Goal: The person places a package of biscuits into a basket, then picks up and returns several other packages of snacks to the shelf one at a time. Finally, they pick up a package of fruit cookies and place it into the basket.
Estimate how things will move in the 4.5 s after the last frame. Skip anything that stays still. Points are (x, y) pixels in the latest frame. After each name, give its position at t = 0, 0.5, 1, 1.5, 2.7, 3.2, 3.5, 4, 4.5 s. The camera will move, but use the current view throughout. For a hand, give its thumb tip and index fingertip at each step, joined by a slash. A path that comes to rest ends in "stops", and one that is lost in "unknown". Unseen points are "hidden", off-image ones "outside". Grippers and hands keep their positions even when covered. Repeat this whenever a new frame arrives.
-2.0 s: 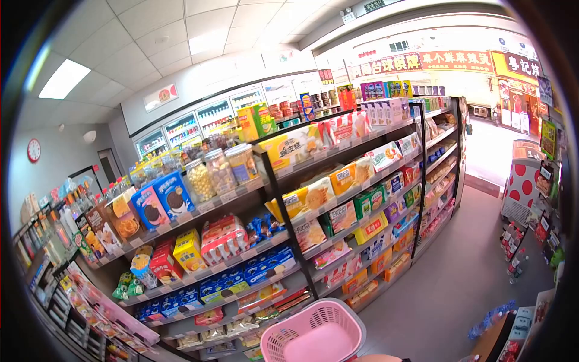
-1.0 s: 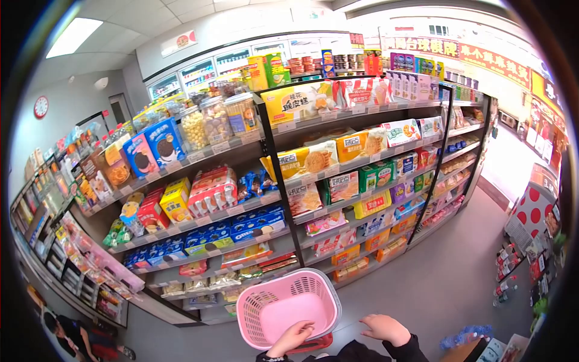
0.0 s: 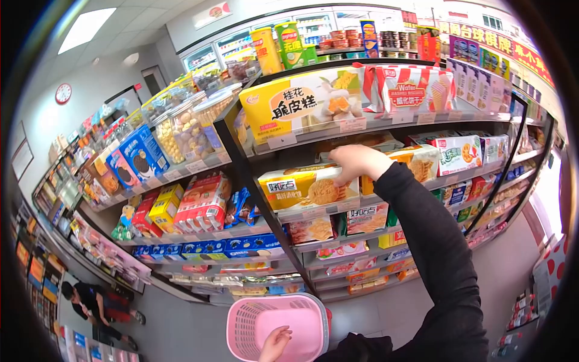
yellow and white digestive biscuit pack: (308, 187) (306, 183) (315, 186) (367, 257) (284, 318) stops
orange and white digestive biscuit pack: (405, 166) (405, 166) (405, 166) (405, 166) (405, 166) (405, 166) (397, 165) (385, 165) (310, 300)
left hand: (287, 336)/(289, 327) (299, 339)/(298, 332) (309, 331)/(308, 324) (347, 311)/(361, 288) (281, 325)/(282, 326) (280, 326)/(280, 325) unknown
right hand: (339, 184)/(336, 162) (336, 179)/(329, 156) (341, 174)/(339, 156) (408, 248)/(403, 243) (334, 346)/(339, 337) (360, 303)/(361, 287) unknown

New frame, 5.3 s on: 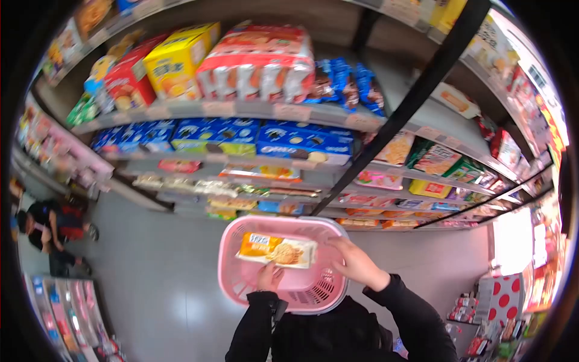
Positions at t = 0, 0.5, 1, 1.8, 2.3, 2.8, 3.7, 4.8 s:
yellow and white digestive biscuit pack: (452, 99) (452, 99) (457, 97) (461, 92) (486, 108) (509, 131) (284, 274) hidden
left hand: (273, 262)/(274, 262) (276, 253)/(279, 253) (303, 250)/(304, 245) (357, 248)/(355, 244) (380, 240)/(376, 235) (414, 234)/(410, 227) (251, 275)/(255, 271) unknown
right hand: (333, 262)/(329, 242) (421, 252)/(422, 233) (481, 120)/(479, 106) (480, 97)/(478, 89) (495, 109)/(493, 105) (516, 150)/(517, 150) (319, 287)/(317, 284) unknown

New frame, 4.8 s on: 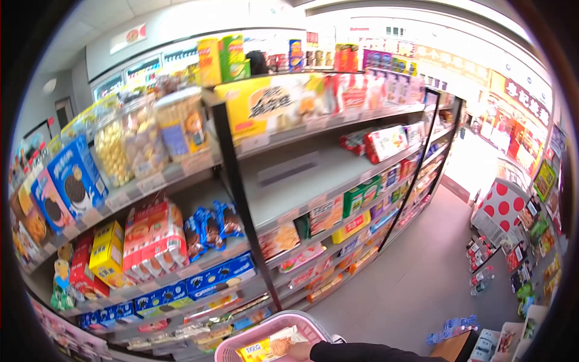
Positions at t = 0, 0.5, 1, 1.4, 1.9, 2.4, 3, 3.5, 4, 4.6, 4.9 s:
white and red fruit cookie pack: (387, 143) (387, 143) (389, 140) (386, 145) (389, 144) (374, 149) (368, 182) (328, 344) outside outside outside

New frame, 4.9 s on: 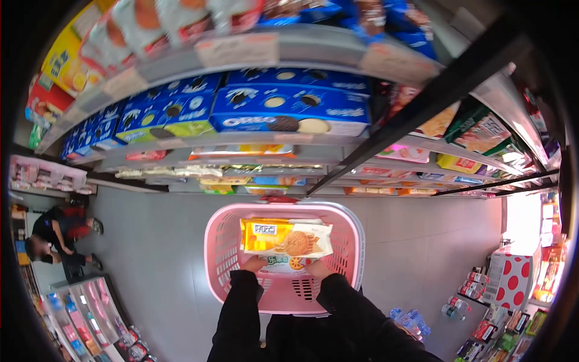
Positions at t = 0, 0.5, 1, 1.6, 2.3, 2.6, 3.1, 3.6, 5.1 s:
white and red fruit cookie pack: (533, 108) (533, 108) (536, 112) (545, 112) (542, 151) (459, 260) (306, 303) (284, 274) hidden
left hand: (266, 261)/(267, 254) (298, 268)/(295, 258) (413, 241)/(408, 222) (557, 178)/(547, 165) unknown
right hand: (302, 265)/(305, 260) (384, 294)/(374, 287) (545, 123)/(544, 116) unknown

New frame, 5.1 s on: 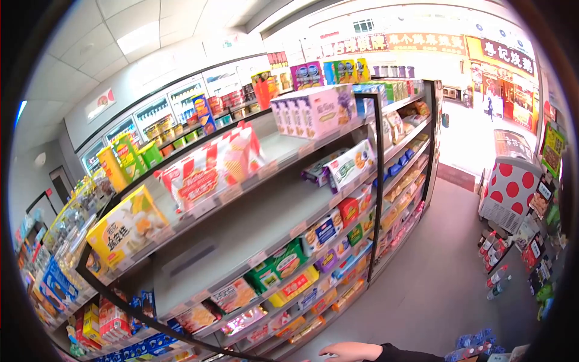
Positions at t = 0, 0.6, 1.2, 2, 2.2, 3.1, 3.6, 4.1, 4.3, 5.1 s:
white and purple fruit cookie pack: (350, 166) (350, 166) (353, 160) (351, 164) (349, 165) (328, 286) outside outside outside outside
left hand: outside/(309, 361) (313, 323)/(311, 313) (304, 290)/(305, 282) (342, 178)/(328, 172) (342, 171)/(331, 165) (300, 307)/(291, 299) outside outside outside outside
right hand: outside/(320, 355) (344, 299)/(340, 293) (328, 170)/(324, 159) (357, 178)/(349, 163) (367, 185)/(361, 168) (375, 273)/(352, 258) (309, 352)/(304, 346) outside outside outside

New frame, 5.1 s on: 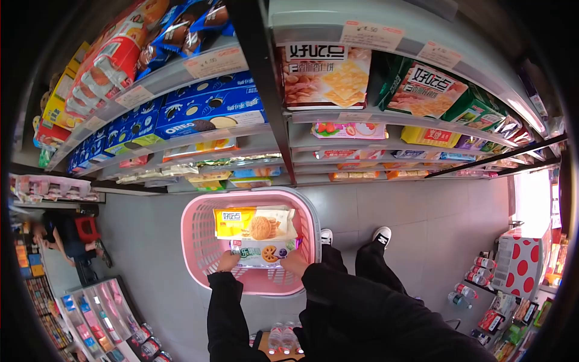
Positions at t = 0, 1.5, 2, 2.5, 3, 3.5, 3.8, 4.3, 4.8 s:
white and purple fruit cookie pack: hidden (537, 97) (545, 101) (544, 107) (504, 173) (358, 269) (275, 275) (262, 259) (263, 259)
left hand: (238, 255)/(235, 256) (483, 189)/(481, 175) unknown
right hand: (279, 261)/(286, 261) (541, 99)/(539, 96) unknown

